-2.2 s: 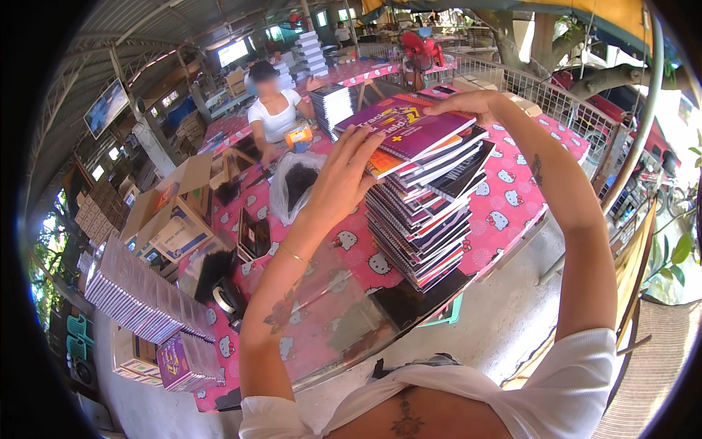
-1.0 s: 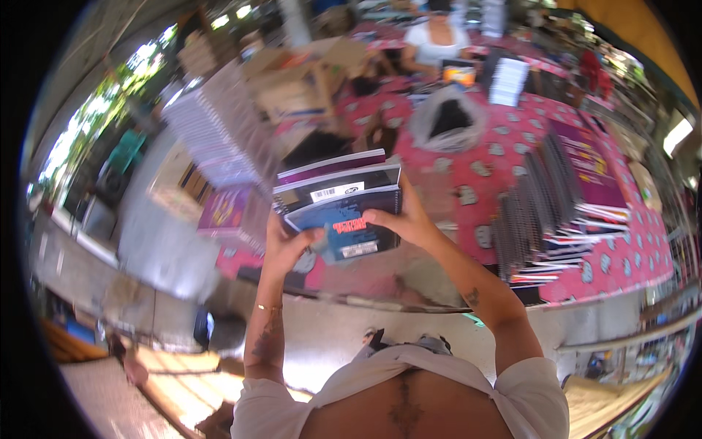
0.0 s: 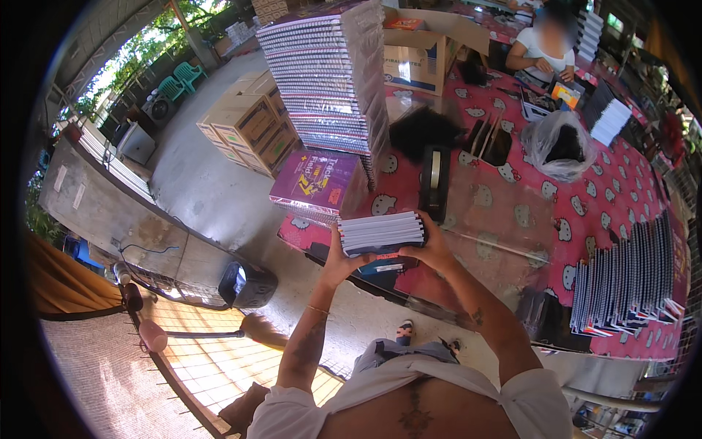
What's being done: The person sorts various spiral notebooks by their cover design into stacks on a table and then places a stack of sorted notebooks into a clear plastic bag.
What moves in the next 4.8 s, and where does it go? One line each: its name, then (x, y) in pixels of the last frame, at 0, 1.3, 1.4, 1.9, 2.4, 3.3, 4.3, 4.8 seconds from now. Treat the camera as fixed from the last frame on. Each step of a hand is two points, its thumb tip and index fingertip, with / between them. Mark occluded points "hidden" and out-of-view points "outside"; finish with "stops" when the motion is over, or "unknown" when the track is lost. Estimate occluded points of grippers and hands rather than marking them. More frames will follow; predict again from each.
small stack of spiral notebooks: (381, 240) (512, 253) (521, 252) (516, 250) (517, 248) (517, 248) (517, 248) (504, 243)
clear plastic wrapping sheet: (491, 233) (491, 233) (491, 233) (491, 233) (485, 250) (497, 249) (500, 242) (492, 245)
black tape dispenser: (434, 181) (434, 181) (434, 181) (434, 181) (434, 181) (427, 192) (411, 182) (411, 182)
left hand: (373, 256)/(352, 221) (475, 239)/(456, 240) (487, 239)/(464, 240) (473, 228)/(460, 236) (447, 264)/(443, 259) (437, 225)/(410, 216) (433, 232)/(436, 237) (461, 221)/(457, 232)
right hand: (399, 254)/(408, 207) (524, 256)/(514, 255) (530, 252)/(522, 256) (529, 249)/(521, 255) (522, 297)/(522, 290) (513, 315)/(520, 313) (525, 295)/(537, 282) (539, 247)/(523, 255)

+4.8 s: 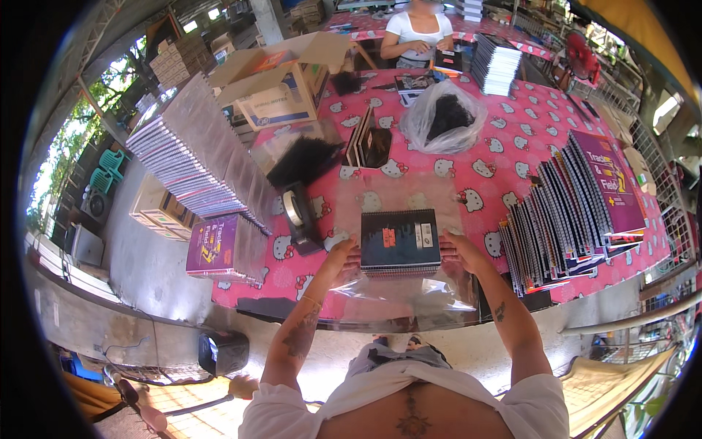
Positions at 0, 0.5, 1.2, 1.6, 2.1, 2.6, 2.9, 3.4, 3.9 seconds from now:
clear plastic wrapping sheet: (400, 244) (399, 247) (399, 240) (400, 228) (402, 225) (404, 226) (397, 238) stops
left hand: (353, 235)/(360, 244) (352, 320)/(350, 312) (336, 279)/(333, 276) (347, 221)/(345, 219) (394, 191)/(394, 185) (399, 213)/(401, 210) (401, 249)/(403, 246) (399, 254)/(401, 240) (309, 239)/(299, 235)
right hand: (446, 229)/(436, 241) (449, 309)/(449, 305) (454, 274)/(453, 266) (386, 292)/(387, 266) (390, 292)/(385, 265) (389, 287)/(382, 263) (389, 285)/(386, 264) (405, 270)/(406, 241) (416, 272)/(416, 249)

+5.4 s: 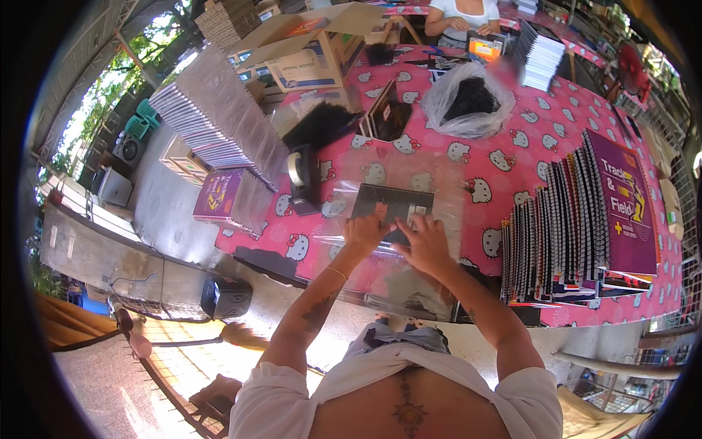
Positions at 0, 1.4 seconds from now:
small stack of spiral notebooks: (393, 216) (347, 216)
clear plastic wrapping sheet: (393, 216) (348, 207)
left hand: (395, 228)/(377, 226) (308, 196)/(311, 199)
right hand: (398, 246)/(402, 223) (345, 209)/(348, 188)

